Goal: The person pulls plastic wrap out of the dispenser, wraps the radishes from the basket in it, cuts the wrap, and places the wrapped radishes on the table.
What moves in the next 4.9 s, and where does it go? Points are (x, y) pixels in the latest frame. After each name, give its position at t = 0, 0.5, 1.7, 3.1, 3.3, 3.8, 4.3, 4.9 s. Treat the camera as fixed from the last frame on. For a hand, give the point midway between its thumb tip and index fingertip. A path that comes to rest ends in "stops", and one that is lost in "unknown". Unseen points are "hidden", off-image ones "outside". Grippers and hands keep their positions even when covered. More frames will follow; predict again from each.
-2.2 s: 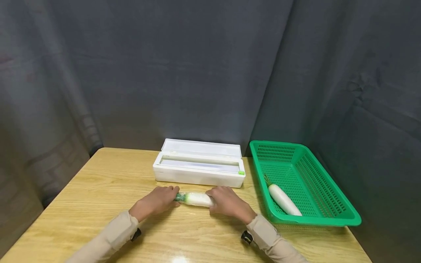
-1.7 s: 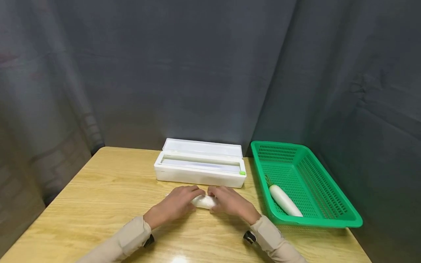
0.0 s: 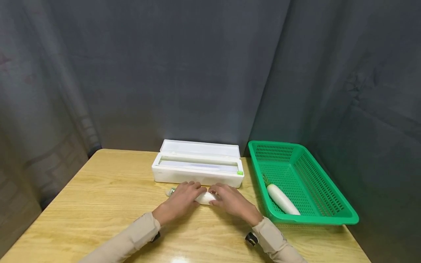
white radish in plastic wrap: (201, 197) (199, 192) (140, 165) (141, 171) stops
left hand: (204, 200) (197, 197) (141, 166) (141, 175) (142, 171) (165, 158) (178, 164) (177, 165)
right hand: (211, 200) (211, 190) (223, 177) (223, 178) (223, 177) (224, 172) stops

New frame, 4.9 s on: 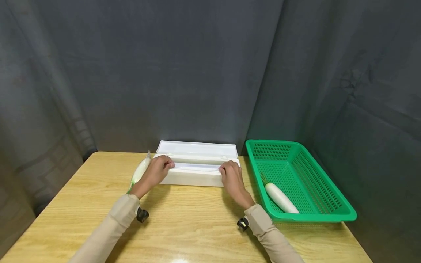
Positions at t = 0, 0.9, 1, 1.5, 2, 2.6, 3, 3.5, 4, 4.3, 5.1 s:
left hand: (174, 166) (173, 163) (173, 162) (172, 163) (171, 164) (169, 161) (169, 160) (167, 159) (166, 158) stops
right hand: (222, 171) (223, 169) (223, 169) (224, 170) (224, 170) (225, 168) (226, 169) (228, 169) (229, 169) (230, 169) (233, 169)

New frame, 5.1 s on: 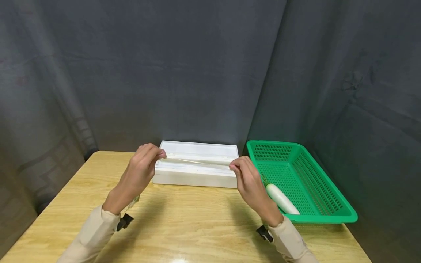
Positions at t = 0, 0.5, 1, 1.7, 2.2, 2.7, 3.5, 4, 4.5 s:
clear plastic wrap sheet: (197, 164) (198, 164) (198, 165) (198, 168) (197, 171) (195, 191) (193, 215) stops
left hand: (164, 157) (163, 156) (162, 156) (159, 159) (157, 161) (158, 189) (162, 247) (165, 248) (162, 257)
right hand: (233, 169) (235, 168) (236, 170) (238, 173) (238, 175) (233, 211) (221, 251) stops

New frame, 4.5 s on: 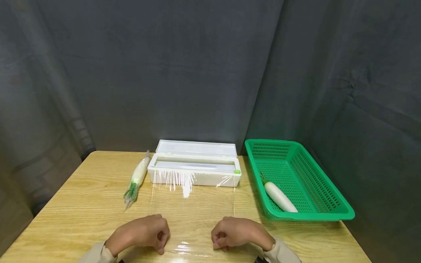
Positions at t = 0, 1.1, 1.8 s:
left hand: (161, 257) (170, 202) (163, 178)
right hand: (220, 252) (224, 238) (228, 202)

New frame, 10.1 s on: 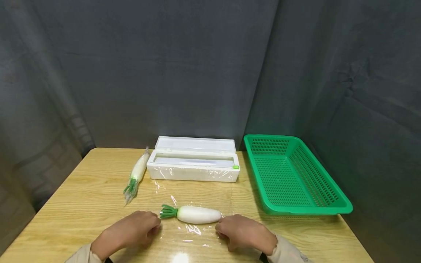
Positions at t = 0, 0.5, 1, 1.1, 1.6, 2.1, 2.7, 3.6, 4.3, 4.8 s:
white radish with green stalks: (193, 214) (193, 214) (193, 214) (193, 214) (194, 210) (194, 211) (194, 207) (194, 202) (196, 198) (193, 195)
clear plastic wrap sheet: (192, 206) (192, 207) (192, 204) (192, 203) (192, 200) (191, 200) (190, 198) (193, 193) (194, 189) (192, 189)
left hand: (149, 239) (148, 239) (147, 220) (147, 215) (154, 199) (155, 201) (156, 190) (181, 205) (192, 201) (190, 198)
right hand: (235, 244) (234, 234) (240, 216) (240, 214) (233, 208) (229, 208) (213, 210) (209, 204) (211, 204) (204, 197)

